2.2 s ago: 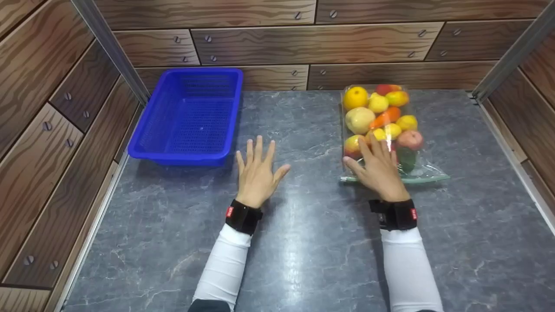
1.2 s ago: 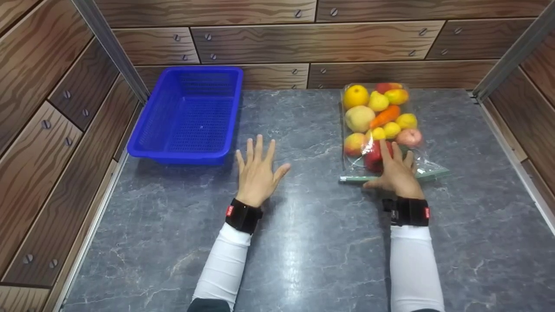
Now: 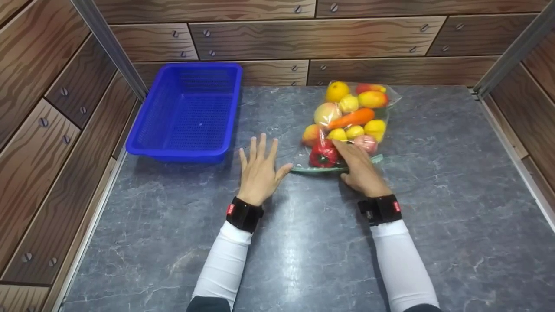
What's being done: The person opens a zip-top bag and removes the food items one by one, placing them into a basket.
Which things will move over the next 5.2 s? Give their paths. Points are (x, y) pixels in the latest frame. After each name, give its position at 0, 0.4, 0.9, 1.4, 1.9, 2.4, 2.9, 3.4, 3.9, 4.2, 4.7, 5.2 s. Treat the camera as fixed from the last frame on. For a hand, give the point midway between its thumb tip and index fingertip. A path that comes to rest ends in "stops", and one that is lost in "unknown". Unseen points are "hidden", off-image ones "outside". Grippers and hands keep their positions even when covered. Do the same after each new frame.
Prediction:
clear zip-top bag of produce: (347, 127) (330, 129) (318, 131) (319, 129) (319, 131) (306, 135) (301, 136) (302, 138) (299, 136) (293, 133) (294, 136) (294, 138)
red bell pepper: (323, 154) (308, 158) (297, 161) (298, 155) (303, 149) (304, 154) (301, 154) (297, 151) (293, 150) (292, 147) (292, 151) (292, 158)
left hand: (292, 156) (298, 171) (286, 184) (285, 176) (290, 161) (301, 173) (298, 167) (288, 157) (287, 157) (289, 158) (282, 153) (281, 155)
right hand: (345, 162) (330, 165) (323, 166) (326, 160) (336, 152) (329, 148) (329, 155) (341, 163) (334, 165) (342, 158) (349, 165) (346, 175)

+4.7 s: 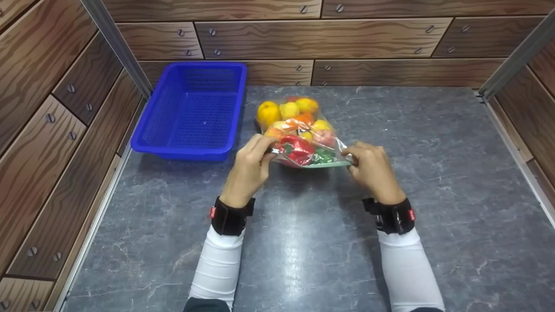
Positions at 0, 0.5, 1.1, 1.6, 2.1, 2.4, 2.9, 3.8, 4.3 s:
left hand: (286, 152) (285, 154) (288, 160) (296, 168) (297, 170) (298, 169) (291, 163) (269, 148) (262, 144)
right hand: (352, 165) (350, 175) (337, 175) (298, 168) (300, 168) (301, 169) (302, 169) (328, 162) (350, 159)

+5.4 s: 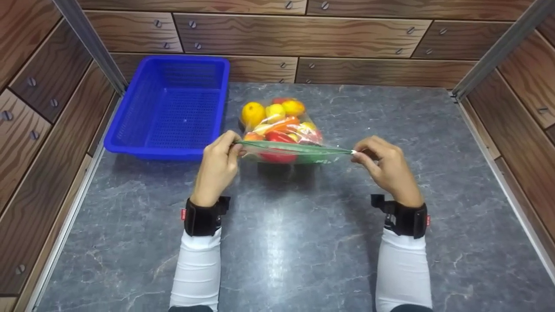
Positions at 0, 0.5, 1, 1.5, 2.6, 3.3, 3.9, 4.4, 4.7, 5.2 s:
red bell pepper: (278, 147) (277, 155) (279, 166) (277, 169) (278, 158) (275, 161) (266, 155) (264, 162) (264, 163) (271, 165)
dark green avocado: (310, 155) (308, 158) (308, 163) (309, 170) (307, 154) (304, 157) (295, 168) (294, 170) (294, 169) (296, 174)
left hand: (251, 149) (259, 164) (262, 170) (257, 153) (270, 154) (264, 152) (251, 146) (250, 155) (254, 153) (277, 172)
right hand: (360, 159) (355, 158) (352, 163) (337, 171) (332, 149) (334, 149) (327, 167) stops

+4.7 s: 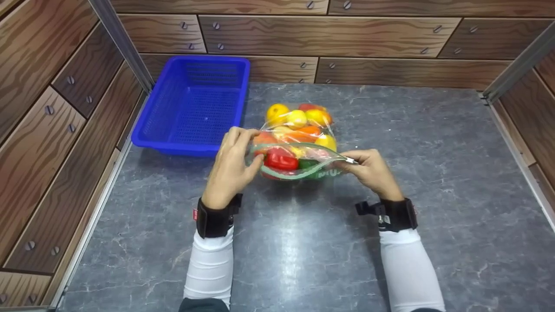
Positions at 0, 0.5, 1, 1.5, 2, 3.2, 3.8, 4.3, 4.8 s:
red bell pepper: (280, 161) (287, 163) (287, 163) (286, 171) (288, 174) stops
left hand: (271, 151) (293, 171) (293, 163) (294, 171) (296, 177) (294, 179) (294, 177) (295, 176) (298, 175)

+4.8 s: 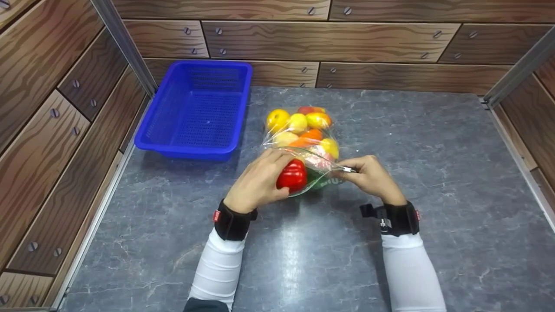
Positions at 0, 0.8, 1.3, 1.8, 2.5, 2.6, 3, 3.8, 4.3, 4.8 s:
red bell pepper: (291, 175) (290, 155) (243, 127) (216, 122) (218, 131) (219, 131) (215, 134) stops
left hand: (299, 178) (294, 158) (248, 132) (223, 128) (225, 134) (225, 134) (230, 141) (271, 151) (310, 185) (322, 181)

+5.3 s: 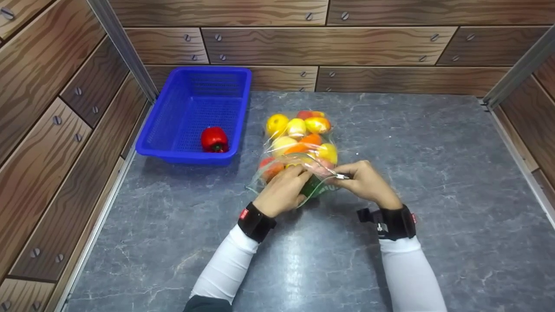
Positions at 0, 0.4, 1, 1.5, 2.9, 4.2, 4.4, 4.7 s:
dark green avocado: (310, 185) (308, 186) (298, 184) (273, 161) (222, 139) (221, 143) stops
left hand: (318, 187) (311, 193) (305, 188) (283, 166) (229, 142) (253, 150) (273, 161) (298, 181)

